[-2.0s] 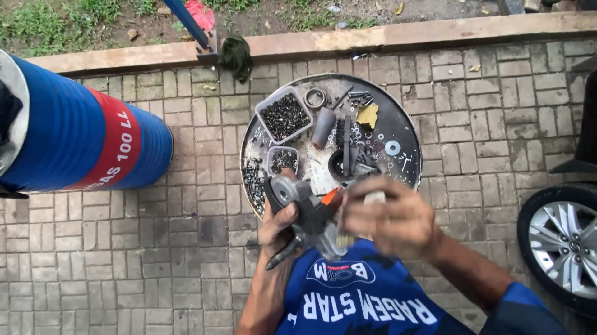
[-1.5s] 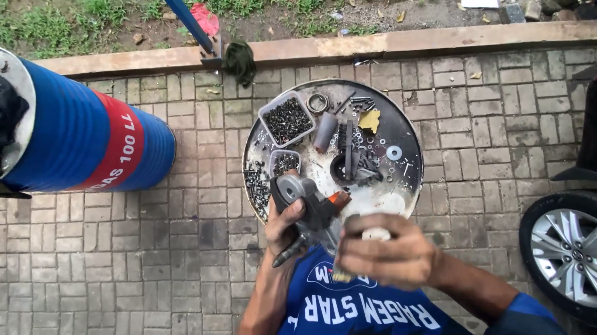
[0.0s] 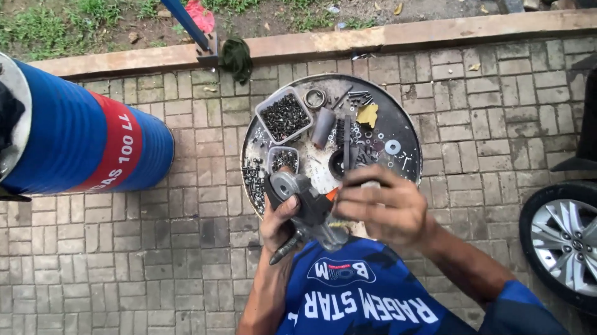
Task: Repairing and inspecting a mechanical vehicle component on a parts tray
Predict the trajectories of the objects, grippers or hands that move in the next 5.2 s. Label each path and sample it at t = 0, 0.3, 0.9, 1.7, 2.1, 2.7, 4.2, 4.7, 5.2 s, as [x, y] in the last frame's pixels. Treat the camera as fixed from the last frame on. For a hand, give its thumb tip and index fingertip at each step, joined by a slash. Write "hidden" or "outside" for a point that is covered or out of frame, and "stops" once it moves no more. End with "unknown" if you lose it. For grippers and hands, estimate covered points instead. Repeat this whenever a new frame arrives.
grey metal engine mount with stud: [303, 207] [302, 211] [305, 210] [313, 206] [308, 205] [296, 209] [281, 219] stops
folded grey and yellow sandpaper: [339, 205] [339, 222] [341, 230] [350, 201] [346, 242] [346, 173] [350, 213] [335, 203] [313, 202]
left hand: [294, 203]/[289, 168] [303, 201]/[294, 177] [310, 207]/[304, 186] [308, 199]/[306, 179] [304, 196]/[298, 173] [270, 195]/[293, 174] [259, 206]/[294, 194] [273, 220]/[289, 193] [274, 231]/[282, 208]
right hand: [340, 204]/[336, 208] [364, 242]/[338, 229] [370, 253]/[342, 236] [374, 225]/[350, 214] [380, 253]/[347, 241] [352, 164]/[342, 171] [346, 222]/[353, 190] [334, 215]/[342, 191] [318, 218]/[315, 200]

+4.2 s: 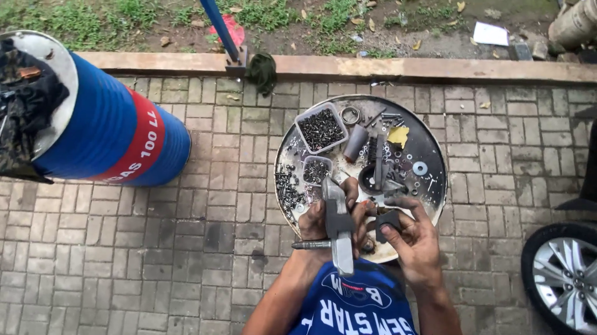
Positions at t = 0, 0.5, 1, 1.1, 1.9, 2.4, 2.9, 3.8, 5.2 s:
grey metal engine mount with stud: [337, 222] [333, 223] [330, 222] [328, 224] [327, 223] [325, 222] [329, 229] [332, 231] [340, 194]
folded grey and yellow sandpaper: [387, 225] [376, 214] [369, 209] [364, 215] [348, 232] [347, 225] [353, 203] [363, 191] [381, 148]
left hand: [319, 208]/[348, 200] [328, 223]/[340, 199] [328, 234]/[333, 213] [328, 231]/[334, 216] [326, 221]/[334, 216] [329, 215]/[334, 209] [321, 205]/[334, 201] [318, 192]/[337, 209] [291, 177]/[327, 170]
right hand: [383, 233]/[392, 203] [373, 225]/[385, 203] [370, 225]/[375, 207] [370, 226]/[367, 216] [360, 231]/[352, 234] [374, 222]/[356, 222] [378, 195]/[359, 199] [377, 183]/[364, 192] [386, 143]/[382, 141]

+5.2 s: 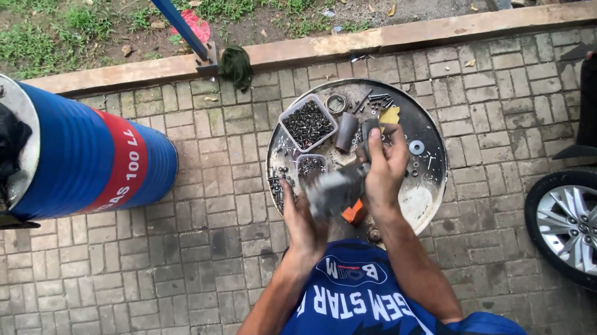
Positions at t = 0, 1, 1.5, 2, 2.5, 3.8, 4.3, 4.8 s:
grey metal engine mount with stud: [334, 192] [322, 187] [331, 186] [341, 201] [339, 206] [327, 204] stops
folded grey and yellow sandpaper: [370, 136] hidden hidden [380, 173] [383, 201] [361, 225] [362, 220] [364, 215]
left hand: [279, 183]/[316, 165] [336, 216]/[268, 166] [347, 211]/[264, 162] [362, 228]/[286, 159] [361, 230]/[293, 159] [355, 210]/[320, 156] [355, 219]/[325, 160] [363, 219]/[327, 160]
right hand: [375, 130]/[370, 128] [332, 158]/[329, 161] [340, 172]/[336, 168] [386, 167]/[385, 154] [376, 208]/[376, 204] [368, 230]/[352, 238] [369, 232]/[358, 232] [374, 241]/[355, 228]

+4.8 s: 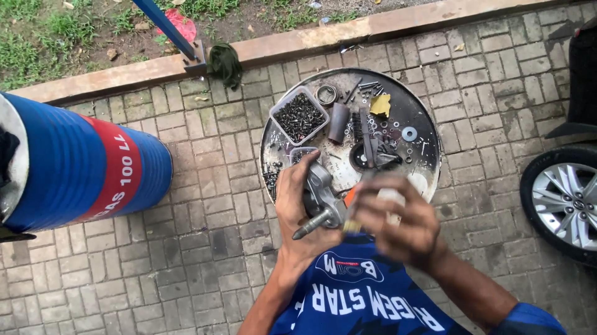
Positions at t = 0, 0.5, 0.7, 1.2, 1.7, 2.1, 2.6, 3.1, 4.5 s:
folded grey and yellow sandpaper: [357, 205] [357, 196] [354, 207] [352, 212] [344, 222] [348, 219] [348, 215] [349, 214] [344, 208]
left hand: [356, 209]/[317, 151] [355, 197]/[319, 149] [359, 197]/[317, 146] [360, 201]/[323, 151] [357, 205]/[330, 152] [359, 210]/[330, 151] [361, 212]/[334, 150] [361, 218]/[331, 151] [361, 208]/[319, 149]
right hand: [369, 230]/[349, 218] [371, 220]/[350, 210] [368, 235]/[349, 221] [368, 236]/[348, 223] [372, 247]/[341, 223] [364, 222]/[348, 219] [369, 226]/[347, 220] [372, 223]/[348, 220] [354, 219]/[341, 215]

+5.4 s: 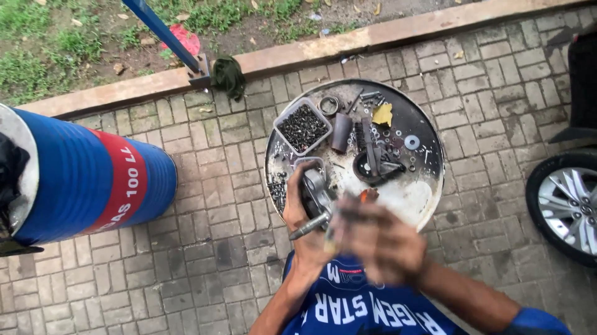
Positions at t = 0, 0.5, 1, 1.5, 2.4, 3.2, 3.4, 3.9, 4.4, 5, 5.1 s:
grey metal engine mount with stud: [316, 198] [314, 199] [314, 204] [316, 201] [325, 210] [326, 204] [325, 207] [319, 205] [315, 204] [331, 205] [332, 206]
folded grey and yellow sandpaper: [338, 226] [339, 219] [361, 190] [377, 183] [369, 223] [359, 225] [347, 224] [358, 204] [356, 201] [365, 212] [367, 219]
left hand: [348, 199]/[314, 160] [347, 200]/[313, 165] [349, 216]/[309, 163] [349, 216]/[311, 164] [354, 222]/[311, 165] [362, 212]/[321, 164] [364, 210]/[319, 167] [354, 213]/[309, 164] [343, 215]/[310, 169] [351, 230]/[332, 172] [350, 229]/[332, 172]
right hand: [357, 238]/[338, 231] [352, 223]/[336, 227] [364, 184]/[355, 158] [372, 186]/[375, 180] [349, 234]/[353, 223] [356, 245]/[348, 230] [356, 236]/[350, 223] [360, 209]/[354, 210] [352, 210]/[350, 191] [367, 229]/[366, 223] [370, 231]/[371, 227]

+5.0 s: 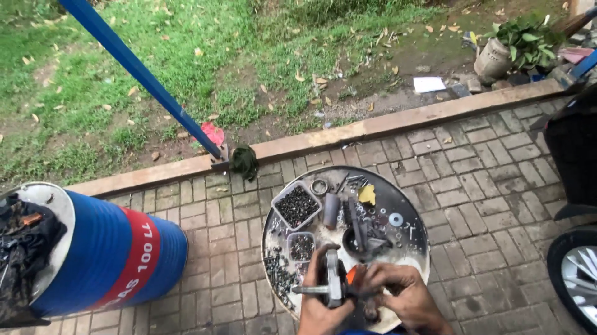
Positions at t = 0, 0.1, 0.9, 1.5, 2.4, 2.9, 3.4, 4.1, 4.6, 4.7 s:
grey metal engine mount with stud: [331, 277] [332, 278] [349, 275] [359, 280] [361, 286] [363, 287] [360, 290] [356, 288] [349, 281] [346, 280]
folded grey and yellow sandpaper: [365, 288] [366, 297] [395, 270] [395, 278] [387, 279] [387, 289] [389, 304] [389, 268] [368, 272] [369, 271]
left hand: [348, 305]/[333, 246] [348, 304]/[334, 246] [372, 285]/[340, 233] [382, 296]/[347, 236] [388, 294]/[349, 242] [387, 298]/[351, 244] [389, 298]/[351, 244] [381, 295]/[343, 243] [382, 290]/[335, 238] [380, 285]/[334, 237]
right hand: [368, 307]/[365, 300] [370, 310]/[369, 305] [389, 282]/[390, 263] [395, 284]/[393, 285] [394, 305]/[387, 304] [392, 304]/[382, 298] [393, 302]/[390, 304] [392, 272]/[383, 270] [372, 300]/[368, 285] [376, 296]/[370, 285]

